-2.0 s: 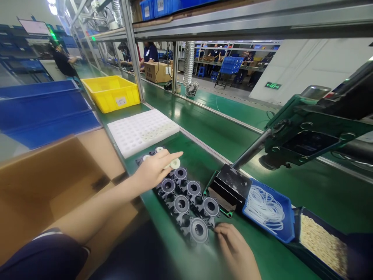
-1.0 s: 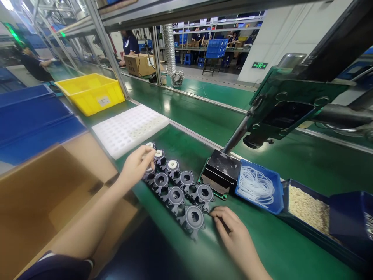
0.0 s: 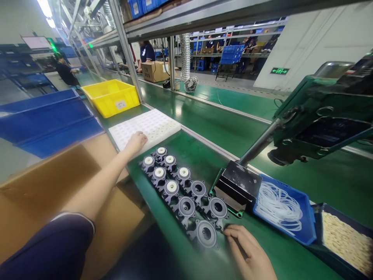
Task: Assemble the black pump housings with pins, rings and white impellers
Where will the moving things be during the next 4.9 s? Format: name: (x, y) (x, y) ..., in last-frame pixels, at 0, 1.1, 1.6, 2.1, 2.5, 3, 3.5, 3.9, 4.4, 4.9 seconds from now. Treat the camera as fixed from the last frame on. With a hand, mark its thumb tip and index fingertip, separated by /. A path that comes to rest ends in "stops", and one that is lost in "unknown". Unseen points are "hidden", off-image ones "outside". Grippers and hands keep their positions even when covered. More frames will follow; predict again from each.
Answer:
white impeller with dark shaft: hidden hidden (148, 133) (156, 145) (175, 158) (188, 171) (192, 173) (191, 173) (194, 182) (196, 178)
white impeller with dark shaft: hidden hidden (141, 144) (157, 153) (173, 165) (181, 176) (181, 174) (181, 176) (182, 183) (183, 175)
left hand: (148, 139)/(147, 139) (146, 134)/(143, 136) (145, 125)/(147, 131) (154, 134)/(155, 143) (172, 149)/(174, 153) (188, 168)/(187, 170) (196, 190)/(190, 177) (194, 187)/(192, 176) (190, 190)/(203, 171) (205, 187)/(202, 179)

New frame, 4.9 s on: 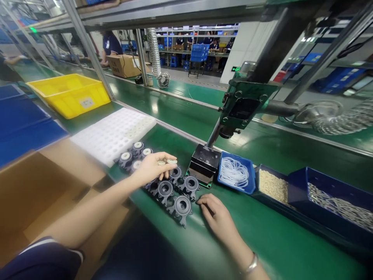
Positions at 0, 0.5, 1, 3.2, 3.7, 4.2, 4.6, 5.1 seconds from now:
white impeller with dark shaft: (172, 163) (176, 171) stops
white impeller with dark shaft: (161, 163) (161, 170) (166, 187) stops
white impeller with dark shaft: hidden hidden hidden hidden (114, 128) (140, 139) (161, 152) (168, 159)
white impeller with dark shaft: hidden hidden hidden hidden (112, 133) (132, 147) (152, 158) (159, 165)
left hand: (177, 166)/(176, 162) (176, 171)/(174, 172) (168, 175)/(170, 171) (129, 131)/(125, 132) (107, 119)/(110, 125) (131, 130)/(134, 136) (151, 142)/(155, 149) (154, 144)/(165, 158)

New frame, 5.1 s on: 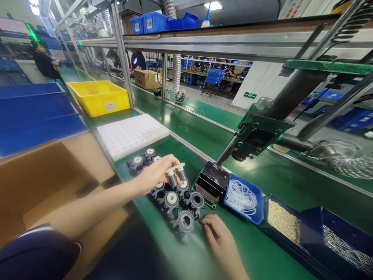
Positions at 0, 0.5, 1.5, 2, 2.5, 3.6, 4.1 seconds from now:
white impeller with dark shaft: (181, 170) (181, 170) (183, 182) (187, 184) (198, 198) stops
white impeller with dark shaft: (171, 175) (170, 172) (172, 185) (177, 182) (192, 195) (187, 219) (187, 219)
left hand: (173, 155)/(180, 169) (183, 177)/(181, 173) (180, 187)/(187, 166) (192, 189)/(195, 183) (203, 204)/(203, 196) (142, 144)/(141, 136) (137, 143)/(135, 133)

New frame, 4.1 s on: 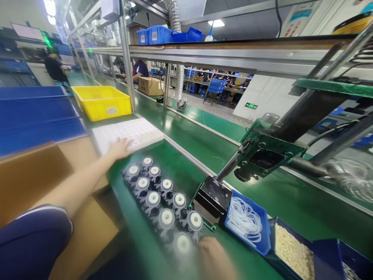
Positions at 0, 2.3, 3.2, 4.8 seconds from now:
left hand: (134, 151)/(133, 141) outside outside outside

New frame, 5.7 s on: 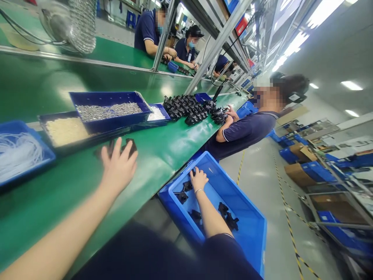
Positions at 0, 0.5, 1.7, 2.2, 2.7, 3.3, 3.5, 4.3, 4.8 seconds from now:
bunch of black pump housings: (118, 150) (114, 147) (108, 152) hidden hidden (112, 154) (114, 154) (118, 152) (118, 151)
black pump housing: (194, 174) (196, 176) (135, 141) stops
left hand: (136, 163)/(142, 153) (132, 160)/(133, 152) (134, 160)/(117, 140) unknown
right hand: (191, 172)/(196, 169) (195, 172)/(197, 172) (188, 208)/(193, 187) (181, 211)/(187, 190) (180, 189)/(186, 180) (177, 199)/(180, 187) (179, 198)/(180, 194) (188, 190)/(188, 192) (182, 189)/(180, 193)

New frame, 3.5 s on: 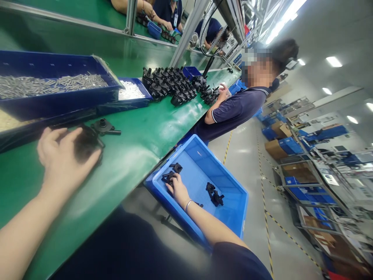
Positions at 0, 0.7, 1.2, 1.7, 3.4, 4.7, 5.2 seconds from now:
bunch of black pump housings: (85, 145) (90, 142) (90, 142) (92, 144) (89, 144) stops
pair of black pump housings: (171, 175) (175, 176) (169, 177) (158, 144) (124, 145) stops
black pump housing: (214, 194) (214, 194) (214, 194) (214, 194) (214, 178) hidden hidden
pile of black pump housings: (188, 211) (188, 211) (188, 211) (188, 211) (188, 211) (195, 217) (179, 202)
left hand: (103, 150)/(81, 128) (100, 151)/(83, 129) (99, 151)/(83, 130) (95, 151)/(83, 131) (95, 149)/(81, 130) unknown
right hand: (167, 184)/(169, 180) (177, 176)/(176, 177) (169, 176)/(168, 180) (165, 141)/(161, 144) (214, 169)/(215, 170) (211, 203)/(213, 203) (195, 199)/(193, 204)

